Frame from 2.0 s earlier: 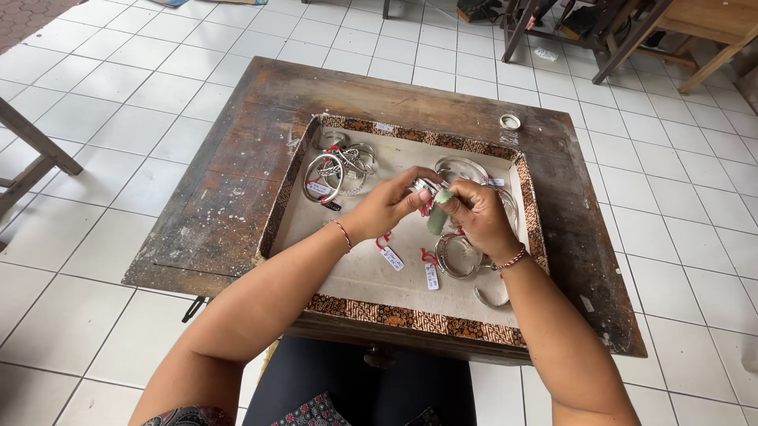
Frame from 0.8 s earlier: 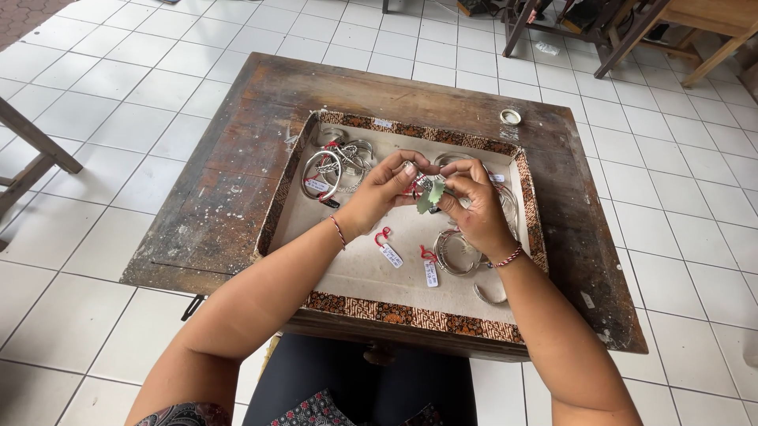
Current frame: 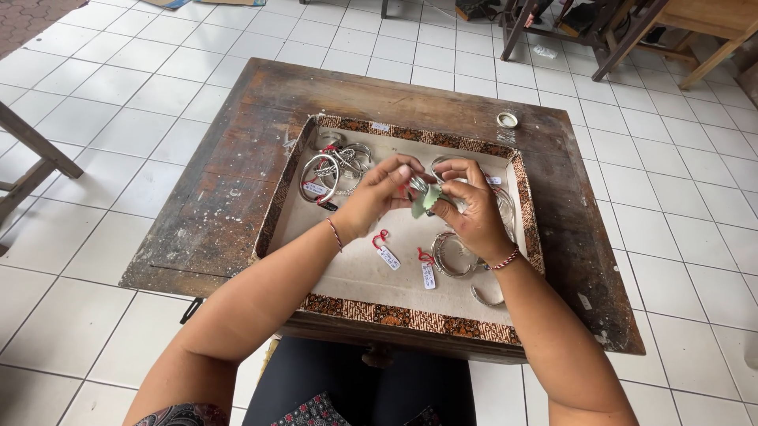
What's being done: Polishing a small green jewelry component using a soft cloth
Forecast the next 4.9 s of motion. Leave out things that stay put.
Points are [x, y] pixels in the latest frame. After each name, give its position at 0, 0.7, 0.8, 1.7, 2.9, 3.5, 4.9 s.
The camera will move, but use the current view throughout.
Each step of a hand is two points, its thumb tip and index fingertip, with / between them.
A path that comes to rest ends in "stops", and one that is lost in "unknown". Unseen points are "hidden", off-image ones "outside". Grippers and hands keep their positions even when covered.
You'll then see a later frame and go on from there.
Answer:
left hand: [406, 167]/[419, 167] [424, 186]/[432, 180] [423, 184]/[432, 180] [416, 177]/[427, 178] [409, 171]/[422, 169] [423, 187]/[433, 180] [404, 168]/[418, 166]

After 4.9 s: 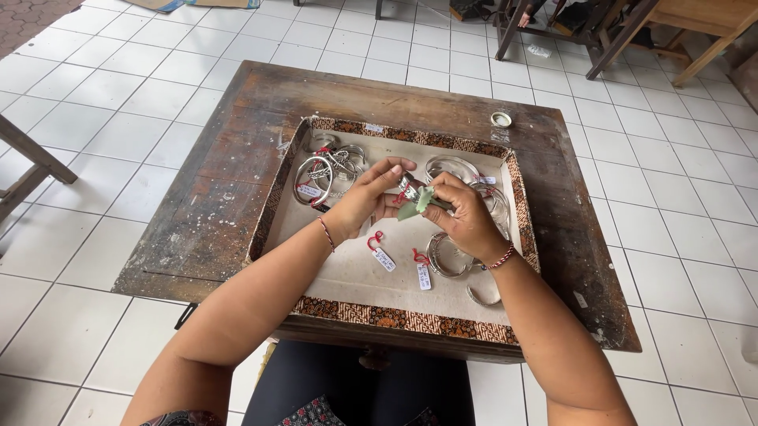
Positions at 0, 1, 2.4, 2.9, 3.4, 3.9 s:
green polishing cloth: [417, 202] [419, 189] [439, 184] stops
silver bracelet with red string and tag: [412, 186] [420, 170] [426, 189] [427, 186] [421, 175] [422, 176]
left hand: [398, 167]/[412, 164] [407, 172]/[414, 175] [429, 208]/[420, 199] [428, 209]/[424, 199] [420, 199]/[417, 191] [421, 198]/[422, 186]
right hand: [415, 205]/[424, 211] [428, 194]/[436, 202] [443, 184]/[441, 180] [437, 200]/[439, 190] [447, 189]/[447, 180] [450, 192]/[449, 191]

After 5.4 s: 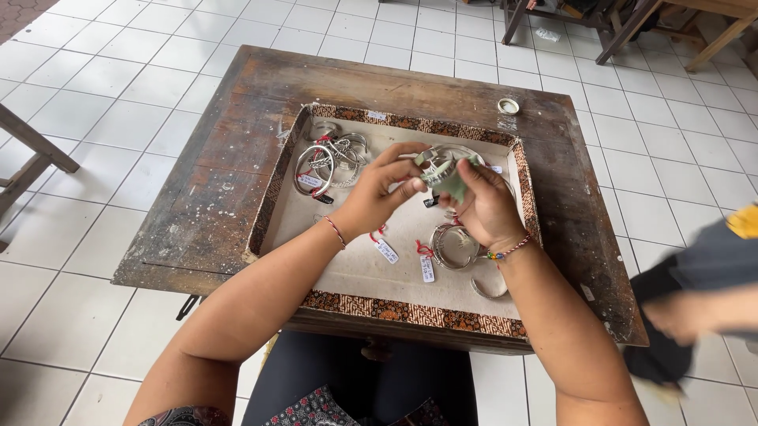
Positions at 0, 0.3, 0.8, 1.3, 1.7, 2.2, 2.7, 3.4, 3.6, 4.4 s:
green polishing cloth: [445, 179] [455, 161] [438, 177] [440, 191] [436, 203] [438, 197] stops
silver bracelet with red string and tag: [434, 170] [423, 174] [424, 183] [425, 180] [423, 186] [420, 181] [422, 176] [420, 163] [421, 181] [422, 172]
left hand: [422, 183]/[422, 187] [411, 170]/[419, 178] [415, 181]/[413, 188] [419, 185]/[424, 179] [424, 191]/[428, 179] [420, 187]/[420, 173] [417, 183]/[423, 181] [403, 166]/[411, 167] [422, 190]/[425, 181] [413, 171]/[422, 166]
right hand: [462, 159]/[455, 172] [465, 159]/[455, 156] [447, 179]/[438, 195] [442, 176]/[439, 191] [429, 182]/[439, 202] [436, 179]/[439, 193] [438, 175]/[441, 177] [436, 174]/[437, 183] [433, 180]/[431, 183] [445, 176]/[430, 175]

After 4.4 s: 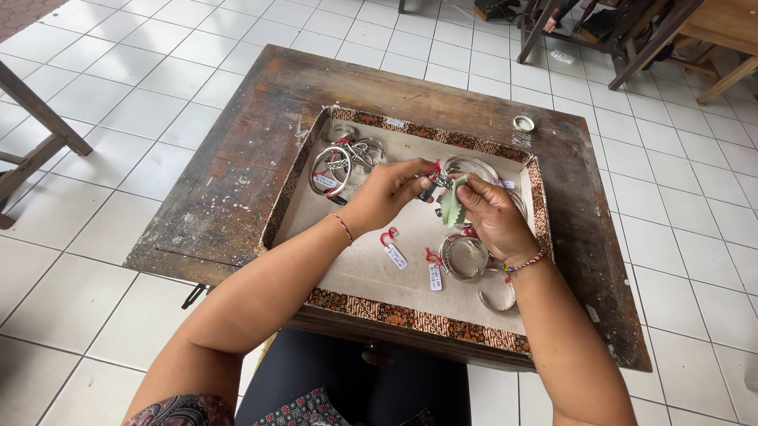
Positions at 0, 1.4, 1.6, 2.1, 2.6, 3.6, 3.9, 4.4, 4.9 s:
silver bracelet with red string and tag: [439, 181] [438, 177] [437, 193] [438, 202] [435, 198] [438, 195] [433, 183] stops
left hand: [431, 179]/[440, 175] [428, 175]/[438, 171] [439, 199]/[445, 192] [438, 211]/[442, 201] [440, 208]/[439, 192] [441, 204]/[439, 193] [432, 187]/[436, 175] stops
right hand: [461, 186]/[446, 184] [458, 184]/[447, 191] [453, 187]/[448, 200] [444, 193]/[450, 210] [444, 189]/[447, 204] [447, 192]/[453, 205] stops

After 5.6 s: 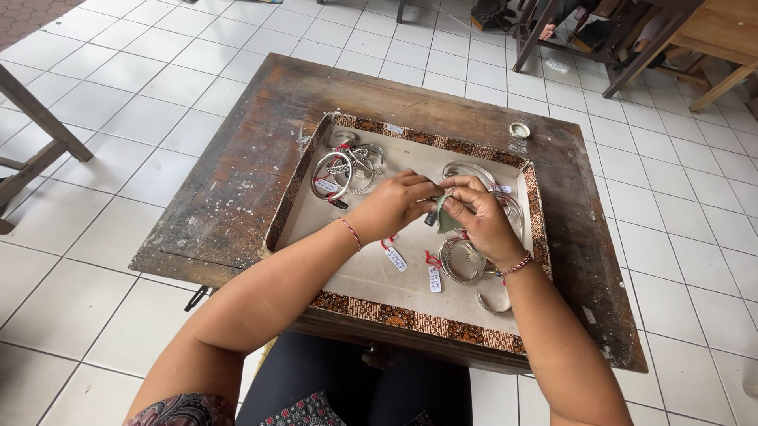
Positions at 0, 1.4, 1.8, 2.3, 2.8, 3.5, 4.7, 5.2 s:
green polishing cloth: [447, 214] [449, 205] [447, 202] [450, 200] [450, 203] [446, 213] [447, 204] [451, 198]
silver bracelet with red string and tag: [436, 199] [434, 189] [433, 185] [435, 182] [435, 184] [435, 197] [434, 182] [436, 177]
left hand: [440, 207]/[440, 198] [431, 191]/[432, 184] [428, 189]/[426, 186] [427, 186]/[428, 184] [428, 183]/[432, 180] [437, 207]/[436, 198] [424, 181]/[435, 177] [423, 176]/[434, 170]
right hand: [442, 199]/[448, 214] [447, 192]/[451, 206] [447, 193]/[451, 205] [452, 187]/[452, 199] [451, 191]/[453, 207] [442, 198]/[449, 213] [452, 196]/[458, 215] [459, 190]/[445, 188]

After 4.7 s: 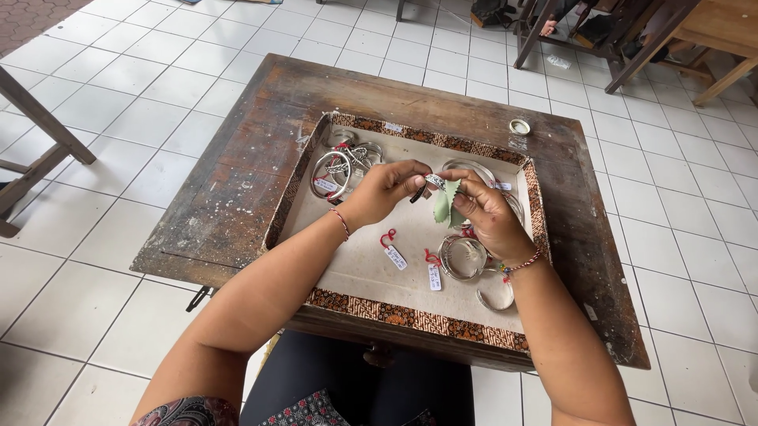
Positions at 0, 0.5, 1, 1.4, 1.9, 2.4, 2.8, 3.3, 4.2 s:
left hand: [424, 179]/[434, 175] [423, 174]/[434, 168] [423, 178]/[435, 176] [429, 192]/[441, 187] stops
right hand: [451, 194]/[457, 213] [458, 188]/[445, 186] [445, 190]/[446, 202] [450, 194]/[448, 203] [434, 203]/[438, 216] [435, 204]/[437, 212] [441, 198]/[447, 205] [434, 211]/[442, 211] [432, 205]/[442, 214]

